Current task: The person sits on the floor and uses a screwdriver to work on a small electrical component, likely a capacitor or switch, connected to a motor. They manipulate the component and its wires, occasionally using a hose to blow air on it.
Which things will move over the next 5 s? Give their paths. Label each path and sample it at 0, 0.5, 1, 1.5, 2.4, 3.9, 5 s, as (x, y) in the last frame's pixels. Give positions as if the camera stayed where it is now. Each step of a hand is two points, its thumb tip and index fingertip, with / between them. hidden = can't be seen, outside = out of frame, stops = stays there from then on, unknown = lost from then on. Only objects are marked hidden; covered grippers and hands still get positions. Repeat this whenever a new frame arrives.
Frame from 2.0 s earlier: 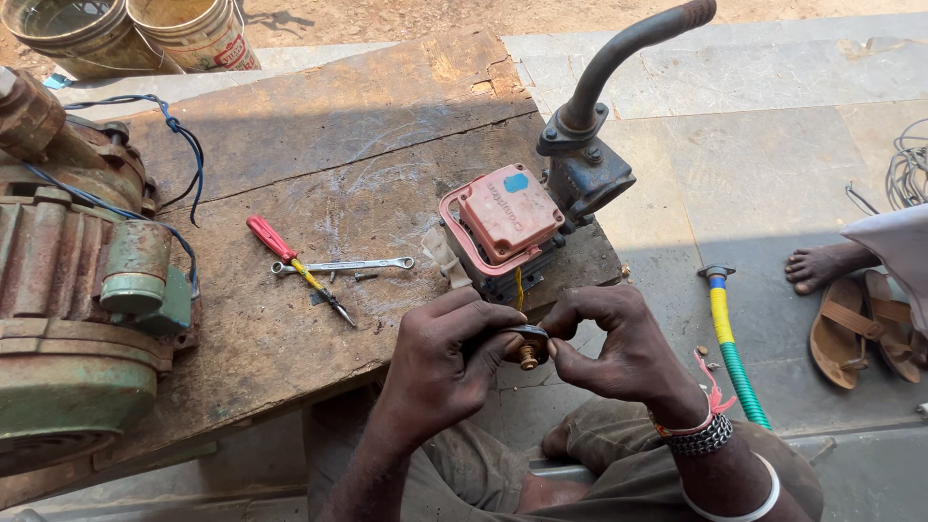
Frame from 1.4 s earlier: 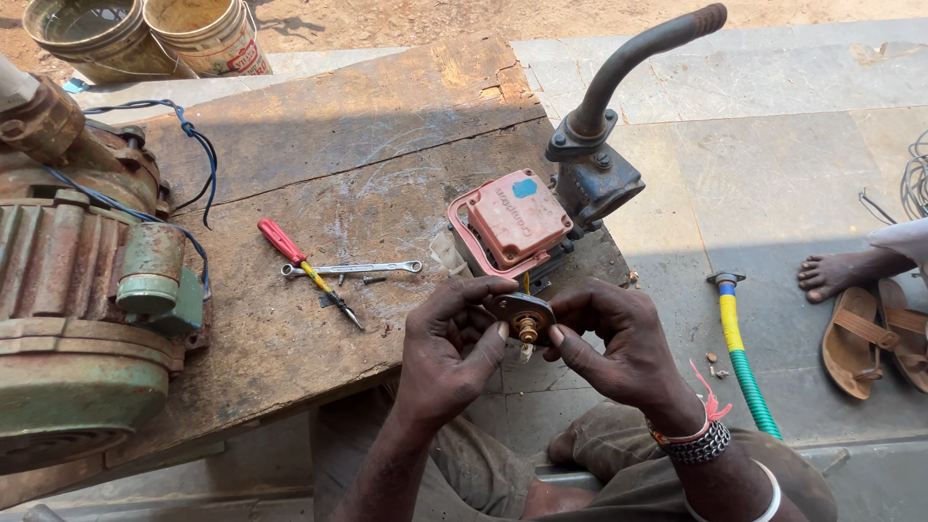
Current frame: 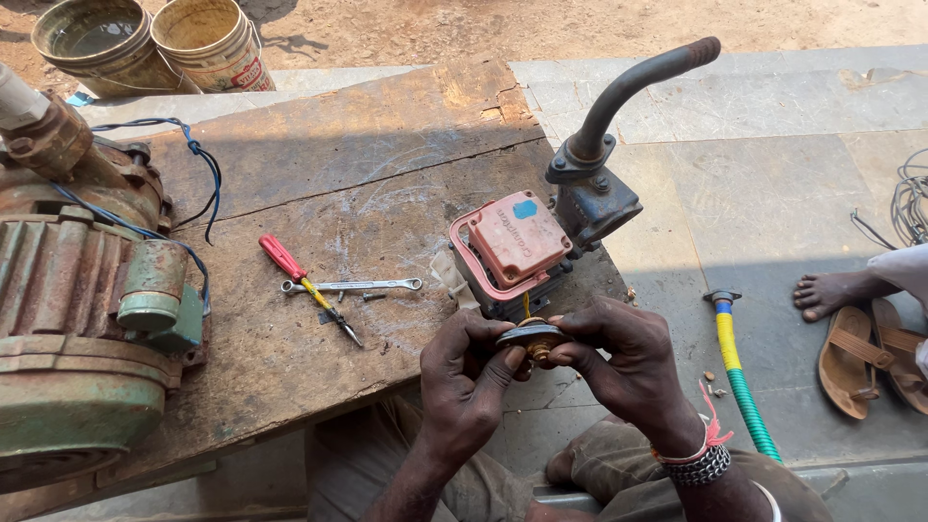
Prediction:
oval metal flange with brass valve: (534, 342) (533, 333) (530, 334) (530, 345) (520, 336) (529, 322) (529, 328)
left hand: (518, 349)/(512, 335) (525, 343)/(513, 314) (522, 338)/(513, 310) (539, 369)/(534, 311) (519, 368)/(490, 324) (522, 355)/(512, 303) (519, 362)/(511, 311)

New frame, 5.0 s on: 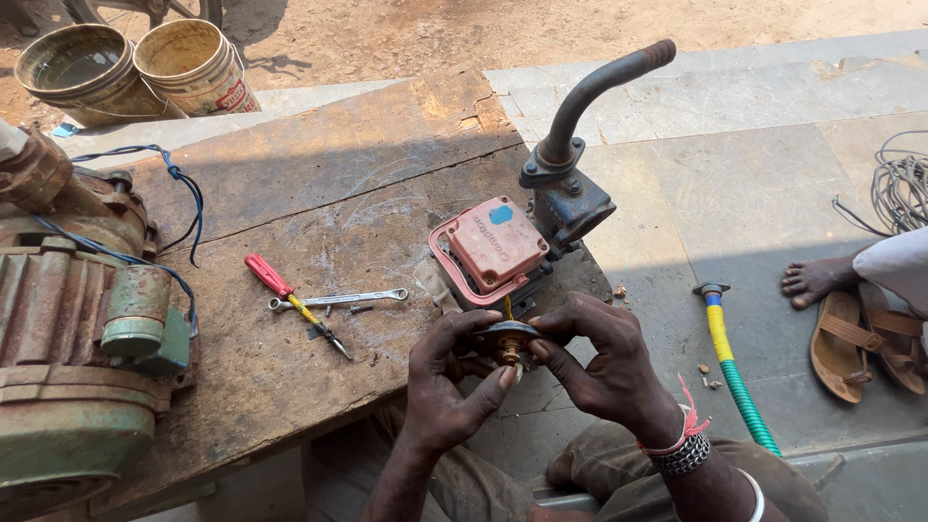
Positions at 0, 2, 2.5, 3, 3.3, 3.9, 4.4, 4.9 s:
oval metal flange with brass valve: (509, 336) hidden hidden (469, 372) (480, 368) (494, 362) (500, 359) (502, 356)
right hand: (531, 348)/(534, 333) (504, 366)/(507, 332) (500, 370)/(503, 333) (513, 386)/(516, 370) (500, 379)/(505, 359) (513, 370)/(519, 348) (527, 359)/(522, 342) (522, 351)/(521, 335)

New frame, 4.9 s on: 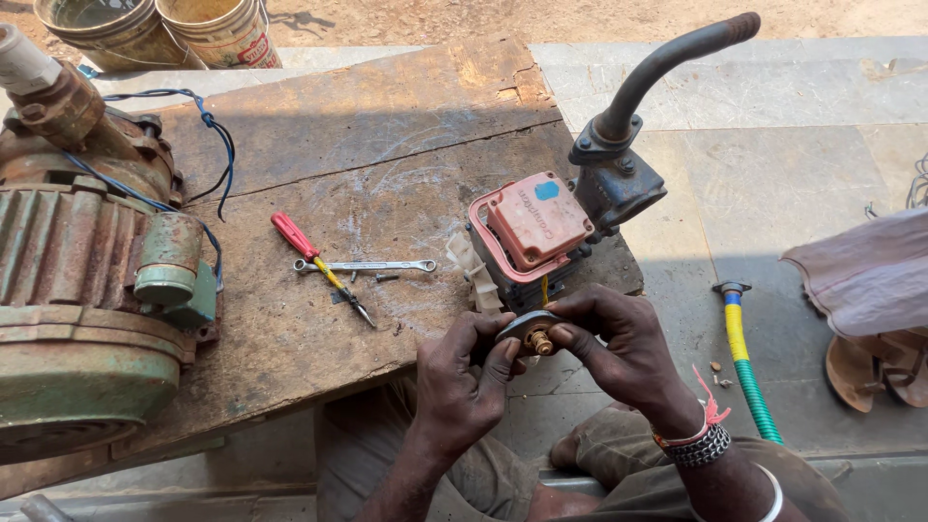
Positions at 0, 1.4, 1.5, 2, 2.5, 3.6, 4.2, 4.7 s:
oval metal flange with brass valve: (534, 332) (522, 336) (518, 339) (513, 341) (470, 341) (278, 335) (317, 324) (317, 324)
red-handled screwdriver: (318, 262) (318, 262) (318, 262) (318, 262) (318, 262) (318, 262) (323, 259) (303, 243)
left hand: (514, 340)/(512, 322) (504, 344)/(493, 333) (503, 343)/(491, 335) (495, 343)/(487, 333) (444, 328)/(448, 320) (354, 301)/(335, 267) (314, 240)/(251, 206) (302, 226)/(281, 222)
right hand: (555, 328)/(553, 312) (544, 337)/(538, 323) (541, 344)/(541, 323) (535, 353)/(533, 327) (543, 324)/(533, 320) (529, 378)/(546, 371) (547, 385)/(567, 378) (542, 397)/(564, 391)

